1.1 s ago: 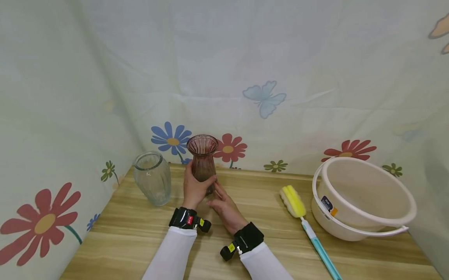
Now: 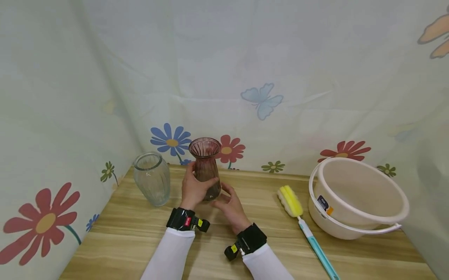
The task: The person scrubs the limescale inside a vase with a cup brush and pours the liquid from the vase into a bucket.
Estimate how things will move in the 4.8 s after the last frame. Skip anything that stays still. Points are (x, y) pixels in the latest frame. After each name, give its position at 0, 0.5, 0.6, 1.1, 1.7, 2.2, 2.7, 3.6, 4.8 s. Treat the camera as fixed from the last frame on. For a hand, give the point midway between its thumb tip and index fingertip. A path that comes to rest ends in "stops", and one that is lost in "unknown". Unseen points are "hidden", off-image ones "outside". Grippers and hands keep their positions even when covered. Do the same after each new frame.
brown ribbed glass vase: (206, 168) (218, 171) (219, 173) (224, 183) (235, 197) (242, 206) (243, 207) (244, 214) (243, 224)
left hand: (211, 168) (222, 173) (223, 175) (229, 185) (240, 197) (247, 204) (247, 205) (251, 212) (250, 226)
right hand: (220, 190) (224, 189) (224, 190) (227, 198) (234, 212) (241, 219) (241, 220) (239, 224) (243, 230)

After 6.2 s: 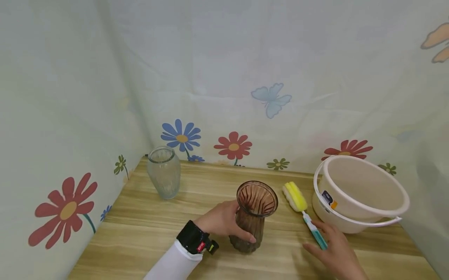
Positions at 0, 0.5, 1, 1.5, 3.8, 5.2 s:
yellow sponge cup brush with blue handle: (310, 223) (310, 223) (312, 225) (314, 223) (353, 206) (293, 192)
right hand: (307, 229) (322, 234) (323, 236) (328, 233) outside (350, 172)

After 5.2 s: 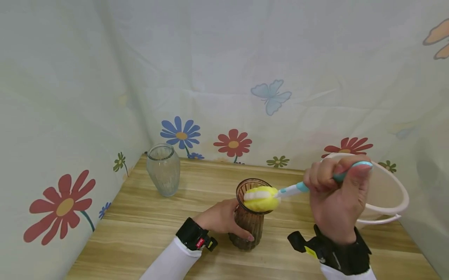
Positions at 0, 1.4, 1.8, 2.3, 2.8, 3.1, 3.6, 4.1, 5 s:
yellow sponge cup brush with blue handle: (293, 190) (280, 188) (277, 190) (268, 195) (263, 198) (259, 202) (257, 203) (259, 200) (268, 194)
right hand: (350, 170) (314, 164) (304, 166) (279, 170) (264, 175) (255, 183) (251, 186) (261, 179) (289, 173)

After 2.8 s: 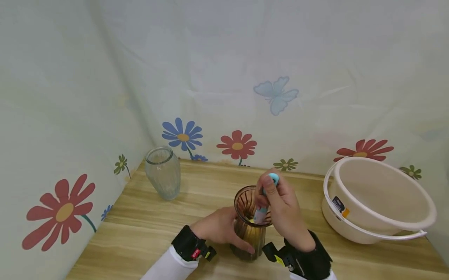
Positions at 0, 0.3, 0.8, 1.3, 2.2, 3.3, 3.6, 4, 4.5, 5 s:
yellow sponge cup brush with blue handle: (262, 209) (258, 213) (255, 214) (258, 211) (267, 206) (265, 209) (260, 212) (253, 213) (251, 214) (255, 210)
right hand: (264, 183) (254, 192) (250, 195) (261, 188) (291, 183) (298, 188) (283, 190) (265, 193) (257, 194) (268, 185)

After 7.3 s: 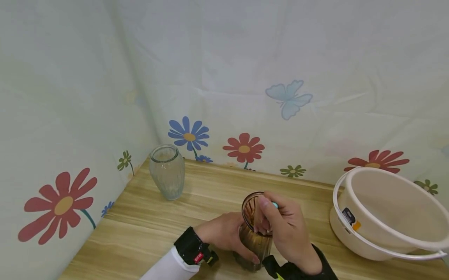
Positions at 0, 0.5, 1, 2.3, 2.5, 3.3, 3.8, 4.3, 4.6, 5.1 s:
yellow sponge cup brush with blue handle: (263, 224) (261, 222) (273, 215) (268, 220) (265, 222) (263, 223) (268, 218) (280, 215) (279, 216) (273, 217)
right hand: (266, 208) (263, 205) (288, 189) (276, 194) (270, 197) (260, 197) (274, 185) (313, 186) (314, 186) (297, 185)

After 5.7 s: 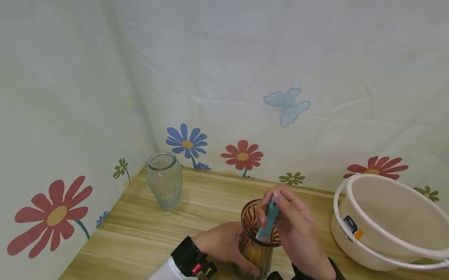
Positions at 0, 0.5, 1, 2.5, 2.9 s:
yellow sponge cup brush with blue handle: (265, 229) (263, 228) (265, 228) (279, 223) (268, 222)
right hand: (272, 198) (262, 200) (264, 199) (309, 199) (279, 199)

